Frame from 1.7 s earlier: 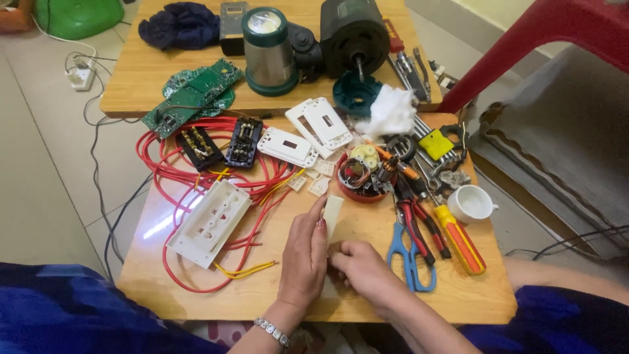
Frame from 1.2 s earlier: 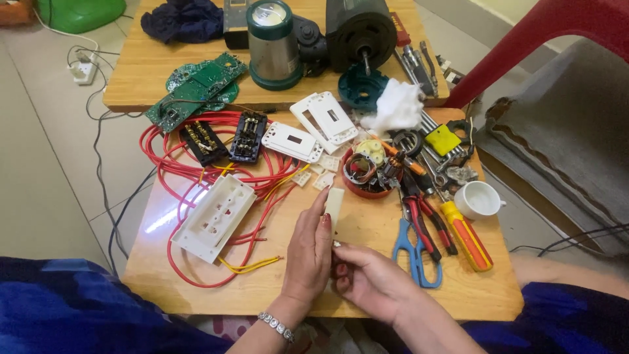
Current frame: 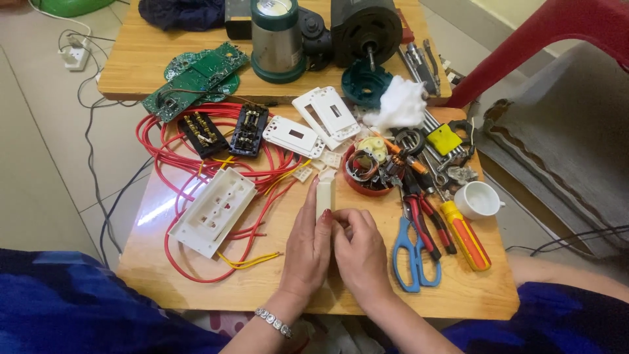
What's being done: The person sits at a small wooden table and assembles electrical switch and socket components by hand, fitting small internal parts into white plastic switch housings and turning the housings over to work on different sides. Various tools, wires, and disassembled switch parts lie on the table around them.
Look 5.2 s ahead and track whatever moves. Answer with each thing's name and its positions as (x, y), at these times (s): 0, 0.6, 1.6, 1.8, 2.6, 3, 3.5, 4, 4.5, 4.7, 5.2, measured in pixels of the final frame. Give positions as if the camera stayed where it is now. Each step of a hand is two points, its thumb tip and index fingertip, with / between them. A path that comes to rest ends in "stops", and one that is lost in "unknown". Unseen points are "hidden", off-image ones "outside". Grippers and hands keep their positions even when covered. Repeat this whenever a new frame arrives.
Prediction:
left hand: (326, 215)/(316, 181) (320, 213)/(310, 183) (325, 216)/(314, 182) (327, 215)/(316, 181) (321, 215)/(312, 182) (315, 210)/(308, 183) (318, 211)/(312, 183) (322, 211)/(318, 180) (321, 211)/(316, 182) (308, 210)/(306, 186) (317, 218)/(316, 190)
right hand: (330, 223)/(332, 222) (330, 228)/(326, 224) (335, 229)/(333, 230) (331, 229)/(332, 225) (329, 230)/(322, 227) (332, 233)/(326, 227) (331, 237)/(324, 228) (327, 215)/(320, 214) (326, 216)/(316, 220) (325, 238)/(313, 236) (328, 211)/(318, 212)

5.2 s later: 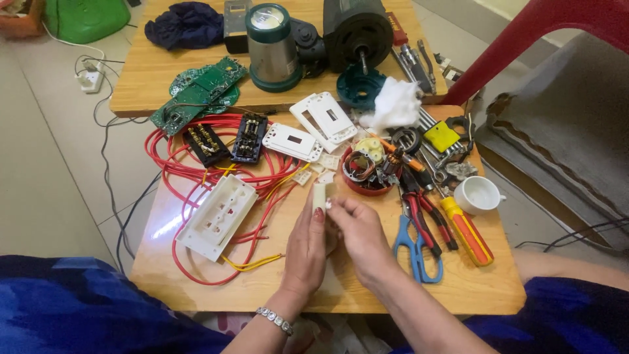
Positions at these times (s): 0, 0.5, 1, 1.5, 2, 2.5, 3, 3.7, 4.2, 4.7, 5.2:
left hand: (318, 214)/(317, 188) (312, 208)/(312, 185) (317, 209)/(315, 182) (301, 205)/(308, 189) (307, 207)/(309, 186) (312, 208)/(312, 183) (313, 209)/(313, 185) (318, 210)/(316, 185) (313, 207)/(313, 183) (322, 214)/(319, 185) (318, 209)/(313, 183)
right hand: (329, 207)/(319, 209) (326, 223)/(314, 225) (324, 205)/(313, 207) (323, 234)/(318, 235) (327, 239)/(325, 239) (333, 230)/(332, 228) (328, 237)/(325, 241) (331, 233)/(330, 231) (329, 239)/(325, 235) (331, 226)/(330, 228) (326, 232)/(326, 228)

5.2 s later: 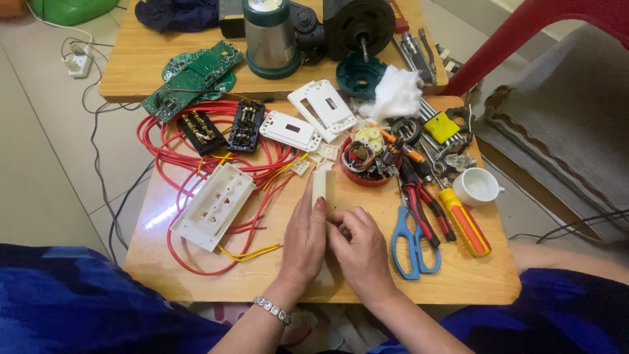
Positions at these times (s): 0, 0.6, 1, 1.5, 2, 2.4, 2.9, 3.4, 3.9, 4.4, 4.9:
white plastic switch housing: (324, 202) (325, 204) (324, 205) (327, 202) (328, 206) (326, 203) (327, 202) (329, 201) (332, 206) (330, 204) (335, 209)
left hand: (320, 203)/(314, 176) (322, 206)/(321, 179) (320, 204)/(320, 180) (323, 205)/(322, 179) (327, 205)/(323, 174) (320, 201)/(318, 172) (322, 206)/(319, 176) (325, 207)/(320, 177) (330, 209)/(325, 178) (329, 206)/(323, 177) (334, 212)/(329, 179)
right hand: (327, 227)/(326, 223) (330, 223)/(317, 224) (331, 231)/(320, 229) (338, 220)/(323, 220) (335, 197)/(327, 207) (326, 215)/(324, 233) (334, 209)/(318, 216) (331, 210)/(321, 224) (353, 190)/(330, 197) (344, 203)/(324, 218) (361, 203)/(338, 201)

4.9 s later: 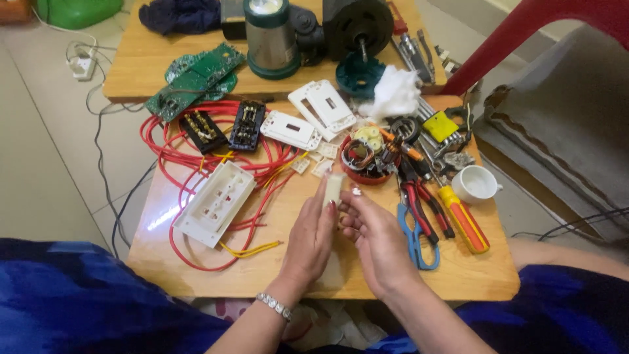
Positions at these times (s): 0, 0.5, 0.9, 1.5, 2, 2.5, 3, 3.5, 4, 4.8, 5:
white plastic switch housing: (332, 204) (324, 200) (321, 198) (318, 197) (318, 198) (317, 199) (325, 202) stops
left hand: (331, 206)/(327, 175) (324, 201)/(318, 172) (318, 199)/(316, 170) (309, 196)/(313, 178) (305, 193)/(313, 186) (303, 193)/(309, 185) (318, 196)/(322, 179) (319, 196)/(322, 173) (318, 200)/(324, 184) stops
right hand: (358, 197)/(336, 196) (345, 198)/(325, 202) (337, 207)/(318, 212) (320, 232)/(318, 220) (318, 248)/(323, 230) (307, 245)/(313, 228) (333, 235)/(335, 241) (331, 235)/(331, 235) (337, 239)/(331, 235) (335, 241)/(332, 238) (332, 239)/(328, 242)

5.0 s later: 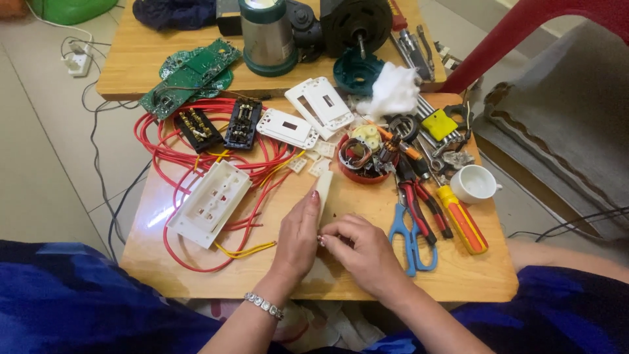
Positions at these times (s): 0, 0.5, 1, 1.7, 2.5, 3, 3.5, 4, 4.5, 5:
white plastic switch housing: (323, 205) (325, 206) (327, 206) (348, 213) (336, 217) (329, 220) stops
left hand: (312, 198)/(320, 188) (315, 200)/(324, 184) (320, 201)/(325, 187) (360, 219)/(338, 175) (357, 234)/(342, 201) (338, 237)/(335, 202) (333, 235)/(326, 206) (347, 239)/(325, 197) (335, 235)/(322, 198) (338, 234)/(320, 201)
right hand: (327, 241)/(323, 243) (333, 240)/(332, 237) (330, 242)/(323, 243) (354, 190)/(347, 184) (336, 214)/(335, 210) (333, 225)/(332, 224) (330, 224)/(331, 222) (328, 218)/(326, 217) (330, 215)/(332, 217) (332, 216)/(327, 213)

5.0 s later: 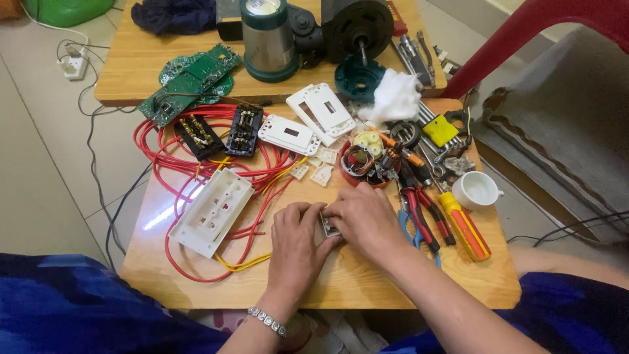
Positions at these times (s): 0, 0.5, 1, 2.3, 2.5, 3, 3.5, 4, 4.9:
right hand: (334, 221)/(329, 218) (333, 223)/(338, 225) (331, 217)/(332, 214) (328, 216)/(332, 217) (329, 218)/(336, 219) (333, 222)/(333, 220) (338, 229)/(344, 240) (343, 228)/(344, 232) (341, 230)/(349, 242)

